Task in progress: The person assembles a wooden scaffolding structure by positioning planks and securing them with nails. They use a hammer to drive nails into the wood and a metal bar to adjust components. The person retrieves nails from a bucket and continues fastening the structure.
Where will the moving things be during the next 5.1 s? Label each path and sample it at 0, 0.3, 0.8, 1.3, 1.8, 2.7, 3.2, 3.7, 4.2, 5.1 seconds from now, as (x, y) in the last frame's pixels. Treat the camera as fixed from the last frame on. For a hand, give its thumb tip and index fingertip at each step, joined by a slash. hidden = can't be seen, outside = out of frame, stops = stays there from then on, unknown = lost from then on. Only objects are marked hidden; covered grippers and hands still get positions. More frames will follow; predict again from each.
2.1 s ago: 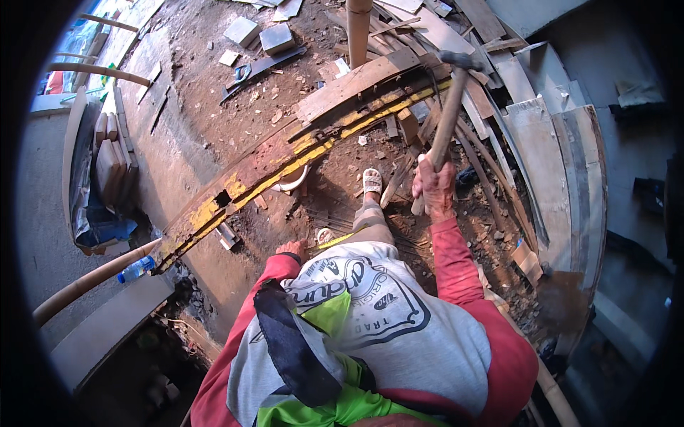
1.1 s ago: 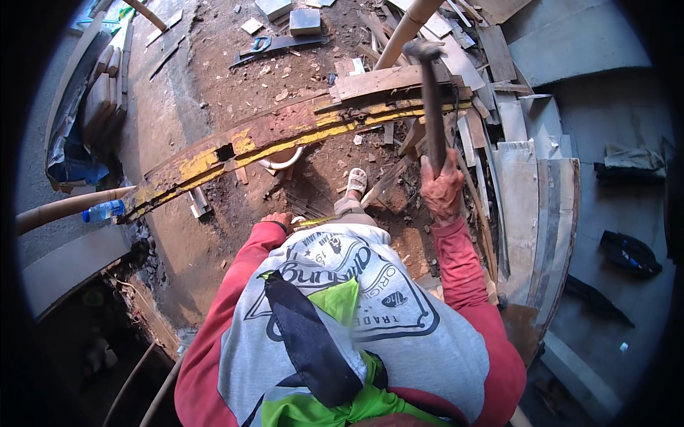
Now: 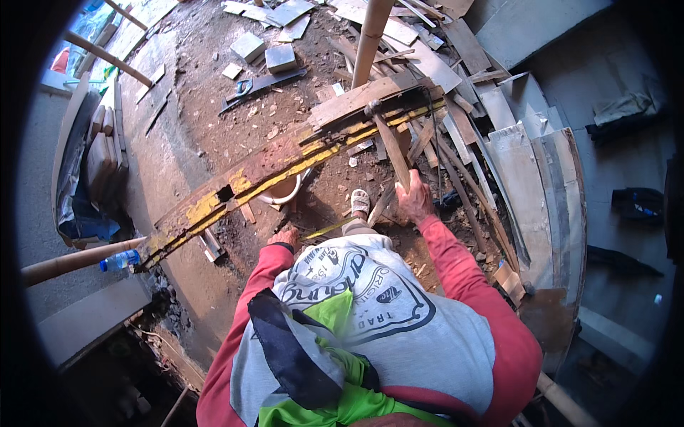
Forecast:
wooden-handled hammer: (392, 149) (443, 149) (455, 108) (450, 107) (447, 102) (444, 112) (444, 117) (445, 118) (452, 120) (456, 126)
orange tape measure: (294, 237) (311, 191) hidden hidden hidden hidden hidden hidden hidden hidden
left hand: (297, 239)/(296, 235) (316, 201)/(315, 193) (352, 145)/(351, 140) (356, 130)/(355, 124) (351, 131)/(349, 124) (347, 133)/(346, 122) stops
right hand: (399, 183)/(409, 173) (419, 173)/(426, 177) (433, 116)/(438, 120) (429, 121)/(435, 124) (428, 119)/(431, 121) (426, 127)/(429, 130) (424, 131)/(428, 136) (425, 133)/(428, 137) (431, 137)/(433, 141) (436, 143)/(438, 147)

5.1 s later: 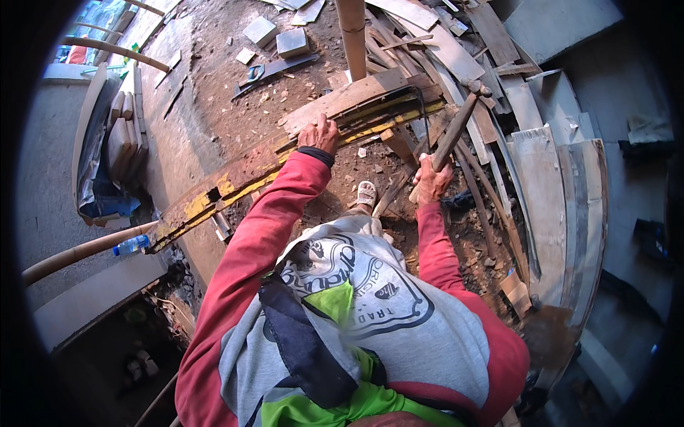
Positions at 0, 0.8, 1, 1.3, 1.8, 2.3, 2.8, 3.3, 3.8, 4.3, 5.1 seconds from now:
wooden-handled hammer: (452, 135) (449, 149) (449, 152) (448, 150) (441, 154) (434, 157) stops
right hand: (425, 153)/(428, 158) (426, 159)/(428, 165) (425, 161)/(428, 166) (425, 160)/(429, 164) (419, 165)/(422, 168) (414, 168)/(418, 174) (411, 170)/(416, 177) (407, 169)/(414, 175) (406, 167)/(412, 172) (407, 164)/(413, 170) (409, 169)/(416, 174)

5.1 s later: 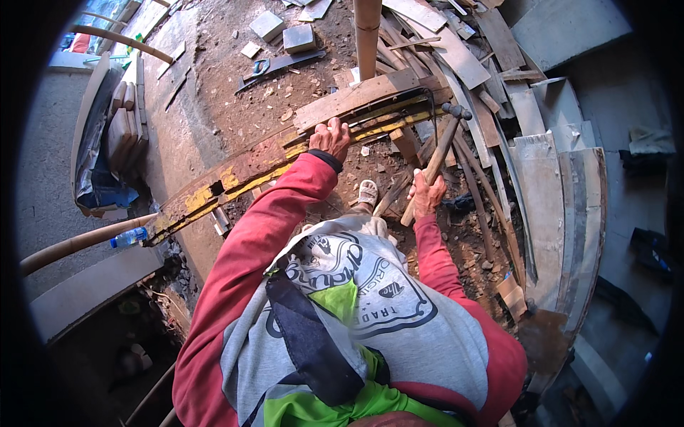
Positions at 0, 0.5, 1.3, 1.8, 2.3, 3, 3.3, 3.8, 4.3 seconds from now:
wooden-handled hammer: (438, 157) (439, 155) (441, 157) (440, 156) (444, 157) (427, 142) (407, 144) (358, 86) (345, 96)
left hand: (339, 141)/(341, 127) (340, 140)/(343, 126) (340, 137)/(342, 126) (340, 135)/(341, 126) (343, 139)/(351, 127) (262, 177)/(258, 166) (249, 175)/(244, 167) (249, 167)/(238, 149) (259, 175)/(243, 153)
right hand: (417, 170)/(423, 175) (417, 169)/(423, 173) (418, 170)/(424, 175) (418, 170)/(424, 173) (421, 171)/(425, 175) (405, 166)/(411, 169) (393, 169)/(400, 170) (366, 113)/(373, 99) (364, 114)/(361, 101)

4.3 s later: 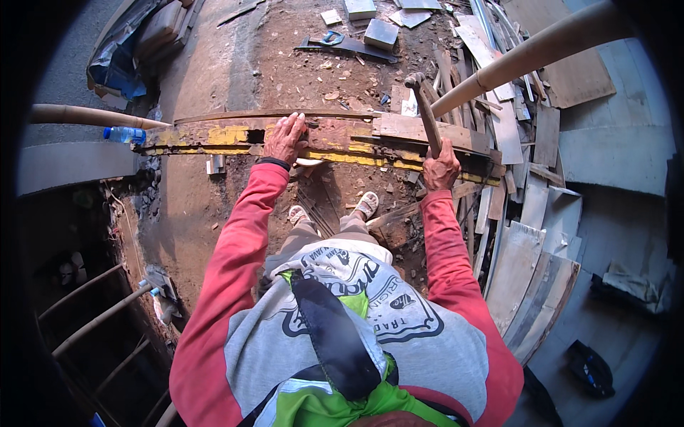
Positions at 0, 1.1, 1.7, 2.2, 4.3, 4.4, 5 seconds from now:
wooden-handled hammer: (430, 126) (376, 208) hidden hidden hidden hidden outside
left hand: (303, 144)/(302, 115) (266, 177)/(254, 150) (181, 216)/(175, 203) (152, 221)/(152, 219) outside outside outside
right hand: (435, 150)/(441, 138) (363, 224)/(373, 226) (274, 228)/(284, 228) (192, 185)/(201, 187) outside outside outside

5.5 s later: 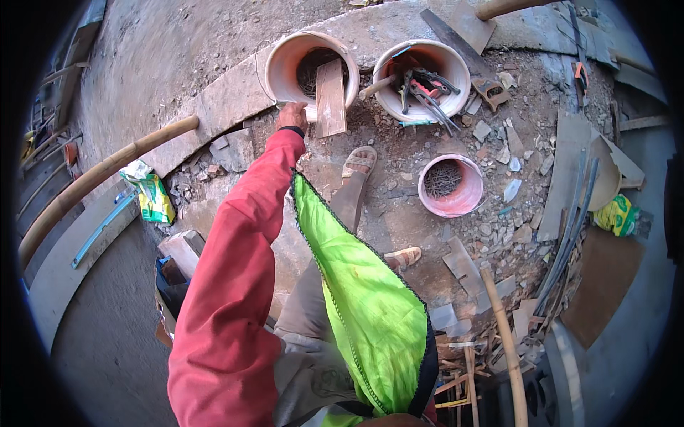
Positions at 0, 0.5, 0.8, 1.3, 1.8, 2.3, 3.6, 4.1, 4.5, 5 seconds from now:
wooden-handled hammer: hidden hidden hidden hidden hidden hidden hidden (409, 337) (393, 410) (359, 419)
handful of nails: hidden hidden hidden hidden (301, 81) hidden hidden (387, 247) (436, 402) (367, 415)
short wooden board: (330, 98) (330, 98) (330, 98) (330, 98) (330, 98) (332, 102) hidden (326, 166) hidden hidden
left hand: (302, 109)/(305, 104) (318, 59)/(316, 50) (306, 56)/(305, 53) (326, 61)/(329, 56) (296, 73)/(294, 72) (330, 83)/(304, 80) (333, 66)/(332, 63) (385, 216)/(387, 208) (442, 405)/(443, 399) (367, 417)/(368, 413)
right hand: (393, 326)/(401, 323) (376, 314)/(384, 316) (378, 301)/(381, 303) (386, 295)/(390, 299) (388, 291)/(392, 296) (390, 286)/(394, 290) (392, 288)/(396, 291) (381, 359)/(383, 360) (382, 411)/(382, 409) (359, 415)/(358, 415)

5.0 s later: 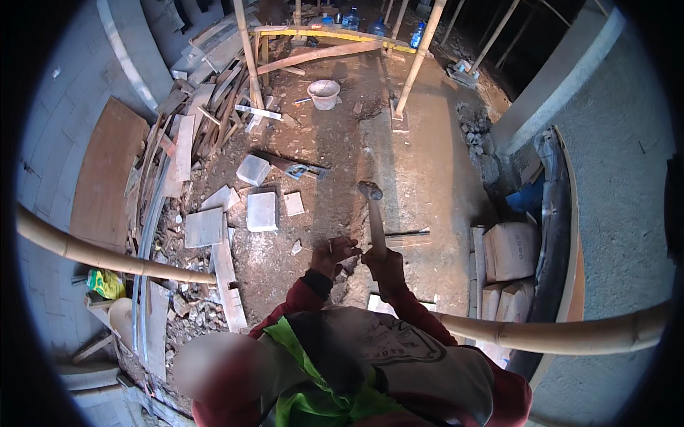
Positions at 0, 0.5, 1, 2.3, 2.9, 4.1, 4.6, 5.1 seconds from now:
wooden-handled hammer: (376, 226) (480, 175) (494, 124) (446, 39) (379, 30) (285, 17) (286, 14) (253, 21)
orange tape measure: hidden (313, 28) (313, 28) (313, 28) (313, 28) (315, 35) (296, 15) hidden
handful of nails: (347, 249) (443, 128) (454, 94) (408, 31) (355, 17) hidden hidden hidden
left hand: (348, 247)/(349, 238) (446, 132)/(446, 131) (457, 92)/(455, 94) (410, 30)/(409, 31) (358, 16)/(351, 17) (316, 35)/(315, 37) (297, 13)/(294, 18) (282, 21)/(275, 22)
right hand: (365, 256)/(366, 259) (465, 181)/(466, 186) (488, 130)/(490, 132) (446, 40)/(449, 42) (382, 27)/(385, 28) (291, 17)/(290, 19) (292, 13)/(290, 15) (259, 22)/(257, 23)

